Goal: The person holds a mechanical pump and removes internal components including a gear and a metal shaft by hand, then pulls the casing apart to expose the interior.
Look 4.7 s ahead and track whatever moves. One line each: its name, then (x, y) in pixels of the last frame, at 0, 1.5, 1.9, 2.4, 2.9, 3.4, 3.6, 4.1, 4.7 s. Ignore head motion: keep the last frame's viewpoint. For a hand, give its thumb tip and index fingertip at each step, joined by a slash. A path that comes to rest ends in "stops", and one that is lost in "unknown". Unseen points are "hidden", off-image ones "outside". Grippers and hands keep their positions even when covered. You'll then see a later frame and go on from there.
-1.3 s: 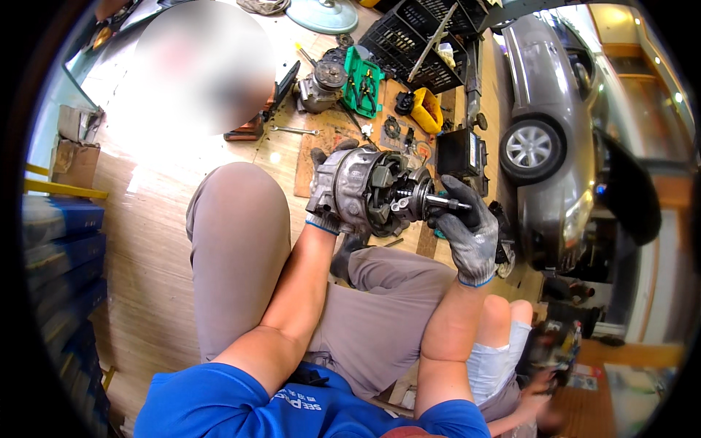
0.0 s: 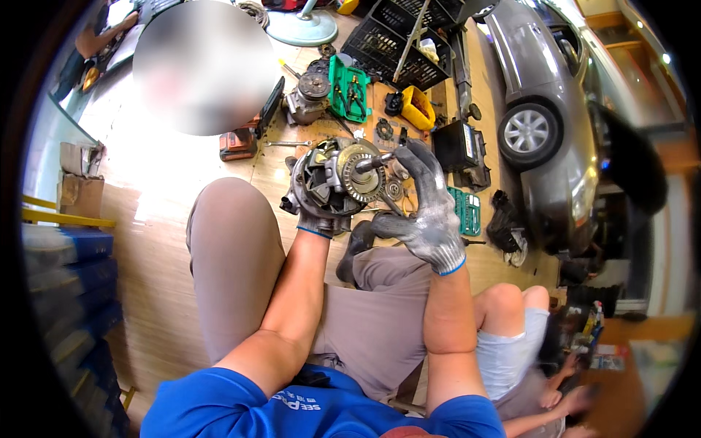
left hand: (362, 173)/(351, 149) (368, 187)/(357, 156) (362, 182)/(357, 154) (362, 179)/(349, 153) (372, 182)/(358, 153) (368, 184)/(356, 153) (367, 186)/(356, 155) (362, 179)/(351, 153) (365, 174)/(358, 149)
right hand: (366, 224)/(401, 150) (373, 203)/(396, 148) (369, 202)/(390, 153) (381, 198)/(402, 153) (384, 194)/(395, 161) (368, 196)/(397, 140) (362, 198)/(386, 145) (365, 195)/(387, 151) (387, 194)/(410, 148)

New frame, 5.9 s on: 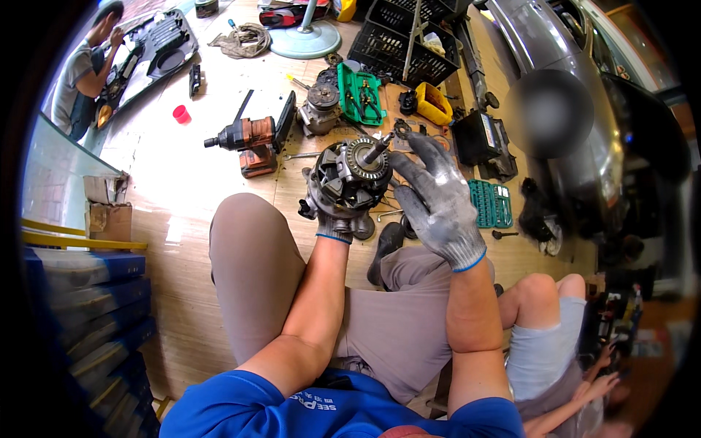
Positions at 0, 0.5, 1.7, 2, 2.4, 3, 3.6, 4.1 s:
metal pump body with gear and shaft: (349, 177) (352, 178) (363, 188) stops
left hand: (384, 174)/(371, 150) (388, 171)/(374, 147) (399, 193)/(385, 164) (399, 194)/(391, 161) (397, 181)/(396, 164) (400, 181)/(401, 159) (399, 179)/(400, 153) (397, 179)/(397, 161)
right hand: (400, 194)/(392, 157) (404, 189)/(412, 146) (415, 171)/(419, 154) (423, 161)/(418, 155) (416, 145)/(423, 142) (417, 146)/(408, 138) (417, 154)/(402, 130) (411, 144)/(401, 133)

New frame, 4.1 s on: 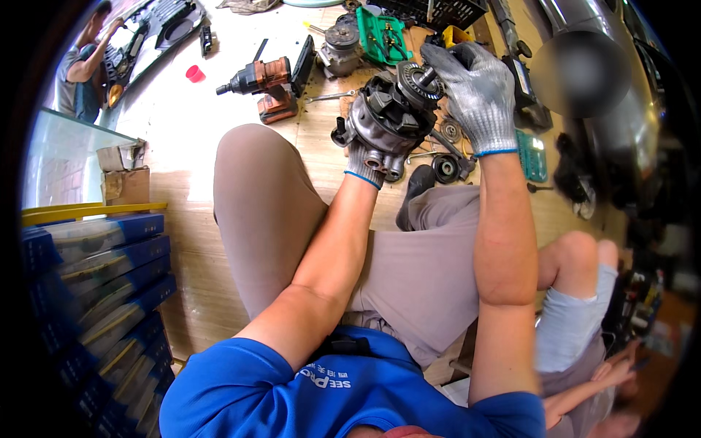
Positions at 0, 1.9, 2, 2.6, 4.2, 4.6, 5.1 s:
metal pump body with gear and shaft: (391, 113) (398, 123) (397, 125) (392, 134) (416, 137) (428, 140) (419, 134)
left hand: (425, 107)/(424, 87) (433, 129)/(426, 112) (428, 132)/(422, 107) (431, 128)/(421, 87) (404, 119)/(428, 111) (387, 103)/(410, 106) (373, 97)/(403, 92)
right hand: (437, 64)/(425, 52) (418, 73)/(417, 54) (414, 79)/(412, 54) (400, 91)/(387, 72) (475, 105)/(494, 111) (498, 117)/(504, 138) (494, 134)/(492, 129)

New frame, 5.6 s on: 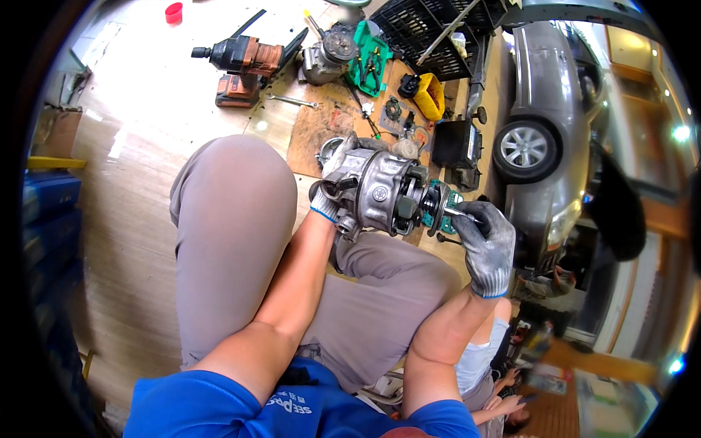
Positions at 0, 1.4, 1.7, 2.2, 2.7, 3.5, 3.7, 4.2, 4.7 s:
left hand: (351, 135)/(385, 145) (355, 139)/(385, 150) (359, 144)/(390, 157) (355, 141)/(385, 152) (362, 148)/(381, 152) (353, 141)/(382, 150) (356, 140)/(388, 150) (410, 199)/(409, 174) (409, 196)/(415, 173)
right hand: (456, 219)/(461, 212) (452, 224)/(462, 221) (449, 231)/(457, 223) (445, 239)/(456, 228) (445, 234)/(454, 216) (467, 184)/(460, 180) (466, 178)/(460, 176) (459, 181)/(458, 174) (464, 179)/(458, 169)

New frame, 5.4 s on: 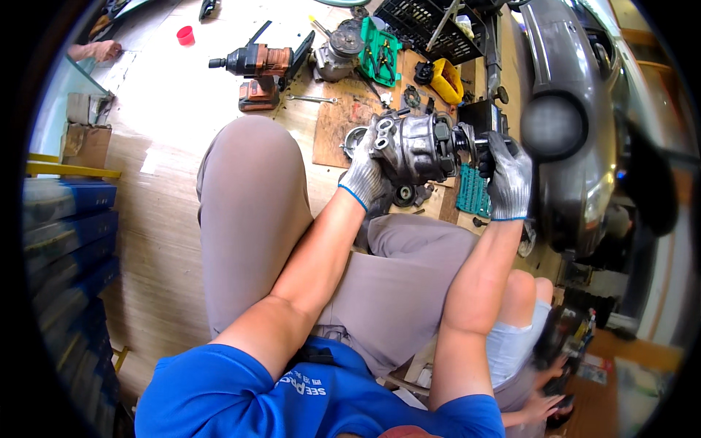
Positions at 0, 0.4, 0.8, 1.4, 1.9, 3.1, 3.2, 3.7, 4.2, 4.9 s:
metal pump body with gear and shaft: (418, 148) (415, 153) (417, 163) (426, 167) (478, 82) (324, 13) (322, 10) (338, 12) (320, 6) (341, 27)
round metal pump casing with attached black ring: (355, 141) (355, 141) (355, 141) (355, 141) (355, 141) (355, 141) (355, 141) (356, 144) (358, 144) (376, 146)
left hand: (380, 115)/(417, 117) (433, 173)/(443, 144) (438, 185)/(448, 161) (409, 150)/(433, 149) (493, 122)/(515, 92) (322, 11)/(360, 3) (324, 9)/(369, 1) (334, 6)/(373, 3) (322, 9)/(356, 3) (348, 14)/(374, 14)
right hand: (491, 135)/(486, 137) (484, 124)/(482, 129) (484, 143)/(480, 130) (510, 130)/(495, 125) (589, 62)/(565, 35) (376, 175)/(374, 173) (382, 160)/(381, 164) (372, 153)/(369, 152) (366, 145)/(364, 145) (391, 150)/(380, 143)

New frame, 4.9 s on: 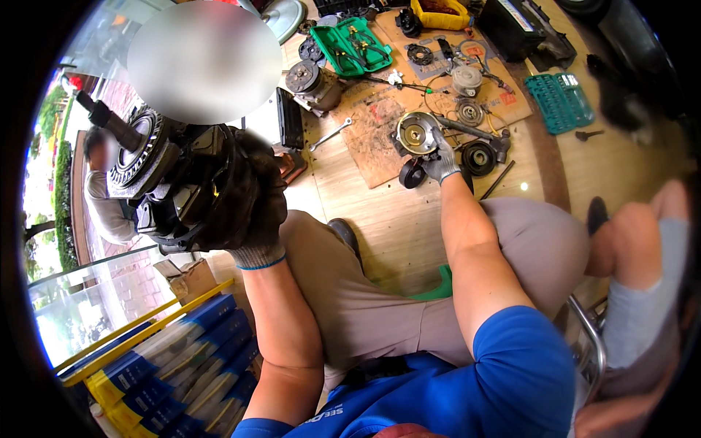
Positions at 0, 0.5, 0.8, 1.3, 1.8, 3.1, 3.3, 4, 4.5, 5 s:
metal pump body with gear and shaft: (195, 184) (198, 179) (209, 165) (221, 157) (225, 162) (241, 177) (247, 178) (252, 165) (277, 159) (260, 178)
round metal pump casing with attached black ring: (416, 134) (422, 133) (435, 126) (436, 66) outside (240, 129) (241, 150) (297, 108) (376, 86) (430, 58)
left hand: (190, 168)/(203, 137) (170, 181)/(199, 128) (191, 173)/(221, 120) (191, 175)/(212, 125) (282, 149)/(242, 121) (317, 159)/(239, 136) (322, 161)/(238, 135) (319, 148)/(273, 104) (357, 165)/(301, 126) (342, 165)/(251, 142)
right hand: (434, 128)/(420, 126) (441, 124)/(425, 122) (458, 120)/(441, 113) (469, 68)/(446, 49) (464, 0)/outside (350, 133)/outside (359, 137)/outside (431, 47)/outside (392, 34)/(360, 23) outside

